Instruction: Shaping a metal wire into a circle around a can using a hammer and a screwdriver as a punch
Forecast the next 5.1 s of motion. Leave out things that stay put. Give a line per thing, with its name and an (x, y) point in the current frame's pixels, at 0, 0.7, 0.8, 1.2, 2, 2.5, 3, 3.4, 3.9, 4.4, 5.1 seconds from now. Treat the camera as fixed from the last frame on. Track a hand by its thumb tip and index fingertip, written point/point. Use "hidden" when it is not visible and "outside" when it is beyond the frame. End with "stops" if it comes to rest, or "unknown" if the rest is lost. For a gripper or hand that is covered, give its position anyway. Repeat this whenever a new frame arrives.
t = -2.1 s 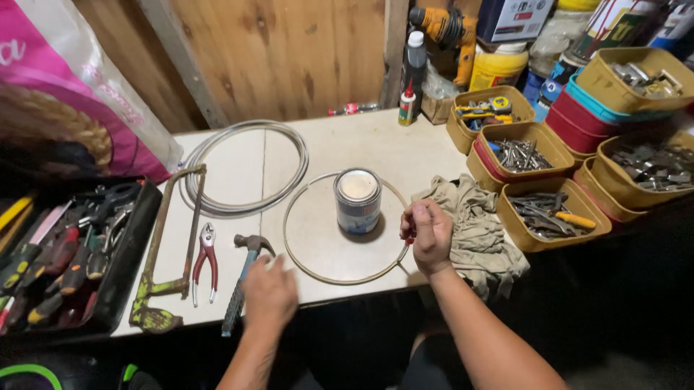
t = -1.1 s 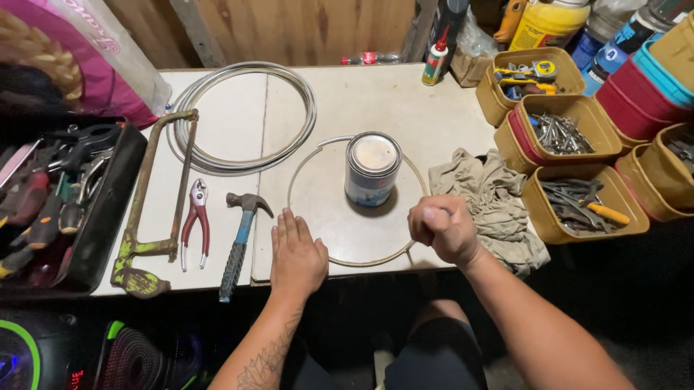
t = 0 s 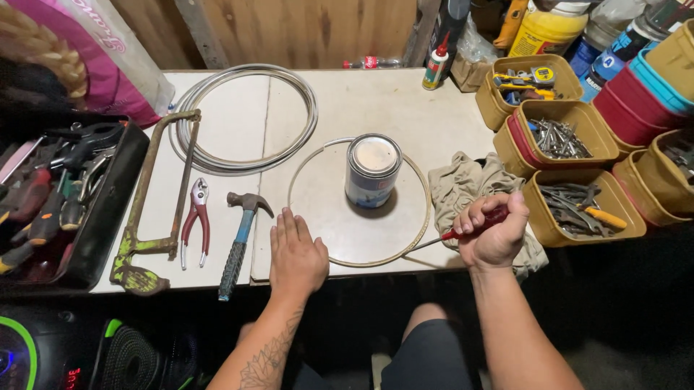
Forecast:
claw hammer with blue and black handle: (240, 242) (240, 242) (240, 242) (240, 242) (282, 208) (480, 206) (418, 216) (259, 238) (250, 254) stops
red-handled screwdriver: (460, 231) (457, 229) (451, 232) (454, 235) (461, 220) (443, 215) (441, 214) (435, 236) (431, 235) (431, 230) (450, 231)
left hand: (320, 243)/(298, 219) (320, 243)/(299, 219) (320, 242)/(300, 219) (317, 240)/(304, 217) (286, 235)/(280, 213) (432, 269)/(463, 208) (391, 281)/(402, 217) (261, 268)/(254, 233) (339, 249)/(316, 224) (349, 247)/(313, 226) (349, 249)/(313, 226)
right hand: (518, 193)/(488, 208) (513, 191)/(481, 205) (503, 192)/(473, 209) (505, 192)/(476, 207) (451, 193)/(451, 208) (423, 202)/(434, 218) (425, 199)/(427, 211) (451, 206)/(433, 210) (450, 206)/(431, 208) (442, 202)/(425, 226) (492, 193)/(465, 213)

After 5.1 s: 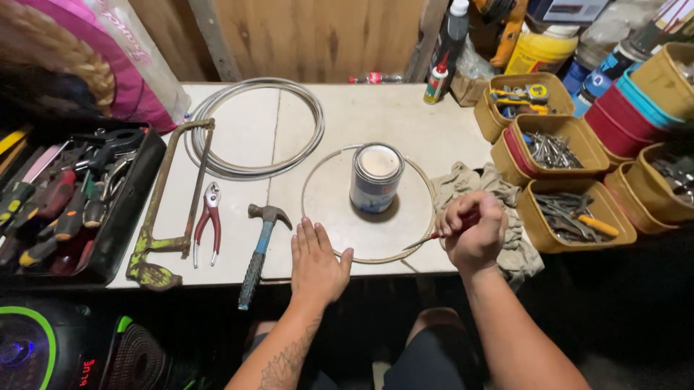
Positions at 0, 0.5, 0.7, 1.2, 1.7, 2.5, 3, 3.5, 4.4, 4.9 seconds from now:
claw hammer with blue and black handle: (260, 251) (260, 251) (260, 251) (260, 251) (254, 251) (411, 230) (406, 231) (265, 241) (257, 250) (257, 250)
red-handled screwdriver: (447, 230) (444, 233) (444, 234) (441, 233) (438, 227) (422, 218) (422, 218) (421, 235) (416, 236) (407, 236)
left hand: (353, 249)/(318, 227) (352, 249)/(317, 227) (352, 249)/(317, 227) (351, 250)/(316, 228) (249, 262)/(241, 262) (399, 271)/(400, 221) (398, 270)/(397, 222) (264, 270)/(262, 235) (342, 249)/(316, 237) (340, 251)/(317, 241)
right hand: (486, 194)/(461, 213) (484, 198)/(459, 213) (485, 198)/(462, 214) (463, 196)/(446, 218) (421, 206)/(425, 222) (399, 203)/(408, 214) (399, 201)/(406, 217) (426, 206)/(413, 208) (428, 202)/(407, 227) (395, 226)/(396, 249)

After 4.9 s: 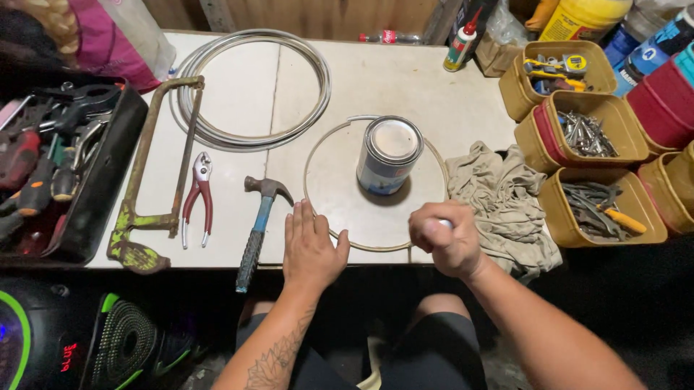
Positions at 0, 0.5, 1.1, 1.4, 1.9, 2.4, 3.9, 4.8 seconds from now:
red-handled screwdriver: (433, 231) (485, 225) (469, 228) (466, 228) (456, 229) (425, 243) (479, 220) (460, 226)
right hand: (420, 220)/(417, 243) (562, 195)/(513, 212) (532, 196)/(495, 211) (529, 196)/(493, 209) (511, 197)/(482, 210) (418, 251)/(415, 233) (459, 201)/(457, 207) (518, 184)/(490, 204)

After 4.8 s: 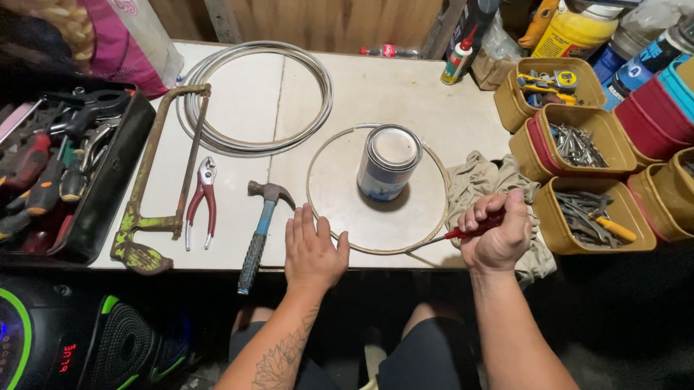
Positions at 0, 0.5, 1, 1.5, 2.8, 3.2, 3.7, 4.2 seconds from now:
claw hammer with blue and black handle: (260, 233) (260, 233) (262, 227) (261, 234) (431, 196) (280, 225) (275, 233) (275, 233)
red-handled screwdriver: (463, 230) (461, 228) (466, 211) (463, 214) (456, 196) (454, 213) stops
left hand: (346, 235)/(323, 220) (345, 234)/(321, 219) (295, 243)/(270, 222) (264, 248)/(252, 229) (413, 238)/(425, 191) (286, 245)/(281, 223) (372, 243)/(345, 218) (371, 244)/(347, 218)
right hand: (519, 189)/(492, 208) (525, 196)/(485, 206) (517, 174)/(489, 188) (469, 182)/(472, 199) (436, 177)/(443, 192) (474, 186)/(450, 190) (470, 182)/(449, 206) (441, 194)/(445, 224)

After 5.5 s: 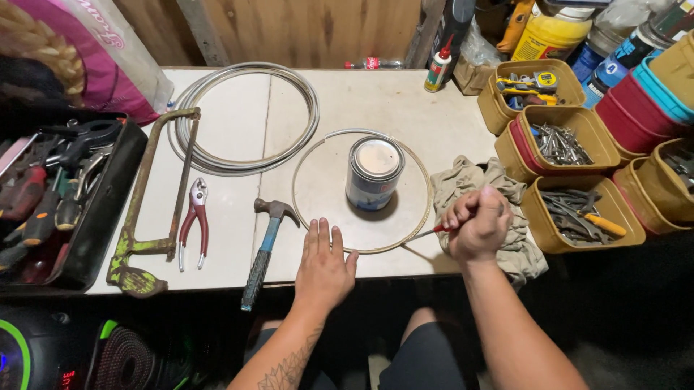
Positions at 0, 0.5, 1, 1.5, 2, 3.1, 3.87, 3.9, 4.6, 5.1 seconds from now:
claw hammer with blue and black handle: (266, 249) (269, 241) (221, 221) hidden hidden (268, 246) (256, 251) stops
red-handled screwdriver: (449, 224) (452, 219) (444, 208) (441, 206) (435, 205) (435, 224) (432, 221) (431, 222) (468, 210) (482, 246)
single metal wire ring: (365, 251) (365, 251) (365, 251) (365, 251) (365, 251) (365, 251) (365, 251) (365, 251) (365, 251) (392, 232)
left hand: (358, 254)/(335, 230) (293, 248)/(267, 221) (240, 224)/(227, 233) (494, 235)/(507, 148) (449, 233)/(442, 155) (279, 253)/(268, 231) (370, 263)/(341, 234) (371, 264)/(341, 234) (367, 262)/(343, 233) (357, 237)/(352, 231)
right hand: (486, 188)/(469, 206) (457, 186)/(447, 208) (425, 188)/(426, 206) (420, 188)/(428, 205) (414, 190)/(422, 206) (450, 199)/(431, 204) (424, 195)/(422, 230) (422, 197)/(423, 232) (497, 173)/(482, 195) (455, 244)/(456, 219)

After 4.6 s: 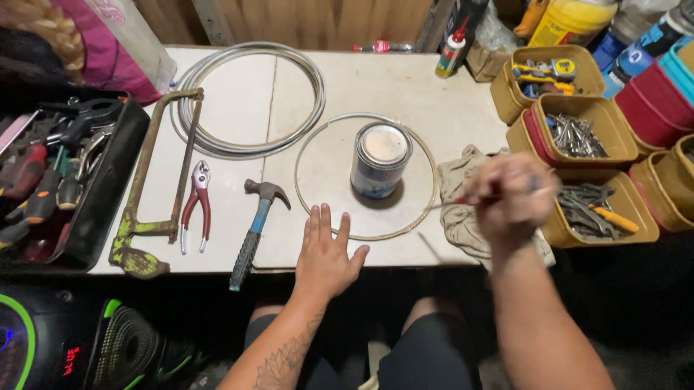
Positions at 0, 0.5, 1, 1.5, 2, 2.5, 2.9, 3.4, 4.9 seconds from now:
red-handled screwdriver: (477, 197) (489, 236) (458, 223) (444, 211) (458, 216) (489, 257) (500, 249) (455, 238) (457, 234)
single metal wire ring: (368, 238) (396, 218) (372, 196) (367, 202) (375, 205) (385, 249) (370, 256) stops
left hand: (370, 248)/(346, 218) (361, 222)/(356, 216) (317, 210)/(322, 203) (315, 212)/(322, 206) (323, 216)/(328, 214) (354, 251)/(349, 245) (356, 257)/(347, 250) (354, 256)/(342, 254) (354, 255)/(341, 253)
right hand: (511, 160)/(493, 182) (461, 233)/(464, 207) (423, 211)/(423, 190) (413, 191)/(410, 193) (429, 192)/(425, 201) (472, 258)/(466, 246) (563, 212)/(529, 225) (506, 203)/(484, 220) (510, 197)/(488, 211)

